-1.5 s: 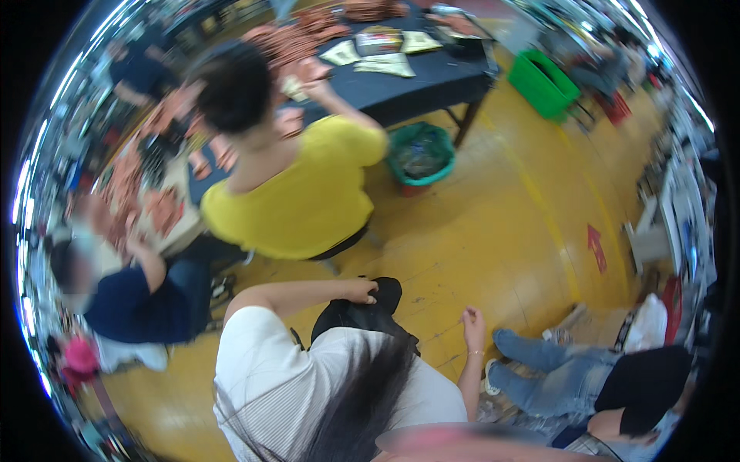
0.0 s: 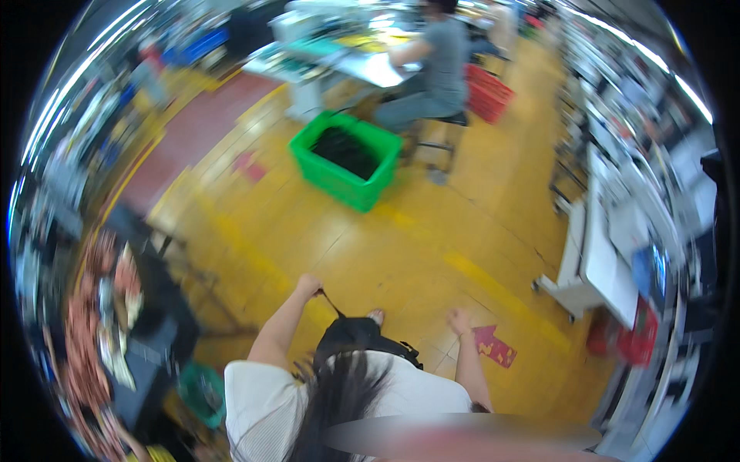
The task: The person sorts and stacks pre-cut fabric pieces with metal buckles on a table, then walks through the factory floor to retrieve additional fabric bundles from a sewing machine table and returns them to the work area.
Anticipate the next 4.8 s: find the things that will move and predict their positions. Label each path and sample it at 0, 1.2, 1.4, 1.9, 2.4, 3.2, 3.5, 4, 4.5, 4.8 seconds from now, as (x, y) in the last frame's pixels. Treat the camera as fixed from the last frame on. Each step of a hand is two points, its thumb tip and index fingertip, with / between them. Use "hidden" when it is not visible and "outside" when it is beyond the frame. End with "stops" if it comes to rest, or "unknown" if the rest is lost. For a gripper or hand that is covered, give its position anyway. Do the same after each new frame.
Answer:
left hand: (322, 289)/(321, 290) (491, 111)/(491, 110) (504, 103)/(504, 103) (514, 87)/(514, 87) (527, 69)/(526, 70) (522, 50)/(522, 51) (524, 47)/(524, 48) (526, 40)/(526, 42) (533, 38)/(534, 39) (539, 39)/(539, 40)
right hand: (448, 314)/(449, 313) (533, 193)/(532, 198) (534, 210)/(533, 217) (563, 112)/(562, 115) (560, 124)/(560, 128) (552, 79)/(553, 81) (551, 84)/(551, 87) (552, 52)/(552, 55) (548, 67)/(547, 68) (557, 60)/(557, 62)

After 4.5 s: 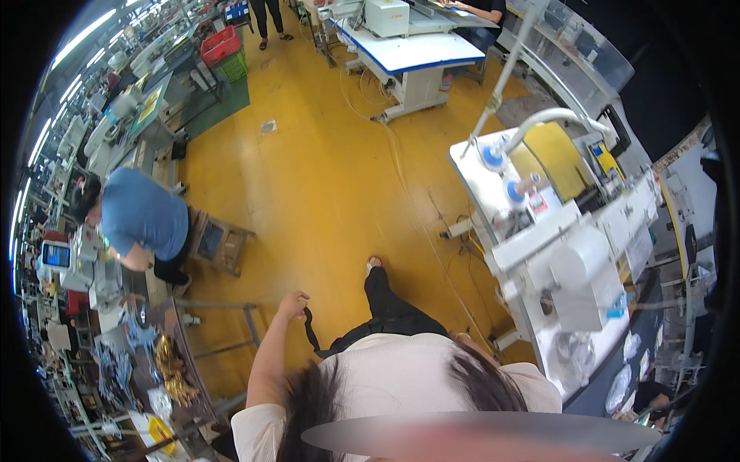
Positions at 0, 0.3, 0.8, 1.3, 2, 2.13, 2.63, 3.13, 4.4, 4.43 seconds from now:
left hand: (304, 304)/(308, 299) (303, 228)/(307, 228) (360, 116)/(362, 119) (436, 91)/(436, 96) (510, 81)/(509, 83) (521, 77)/(519, 78) (548, 61)/(548, 63) (551, 47)/(552, 50) (566, 45)/(565, 48) (567, 44)/(566, 47)
right hand: (435, 338)/(437, 342) (421, 235)/(425, 238) (415, 158)/(415, 162) (453, 129)/(453, 132) (531, 108)/(530, 110) (541, 101)/(540, 104) (571, 82)/(569, 82) (573, 61)/(570, 61) (573, 52)/(575, 59) (574, 52)/(576, 58)

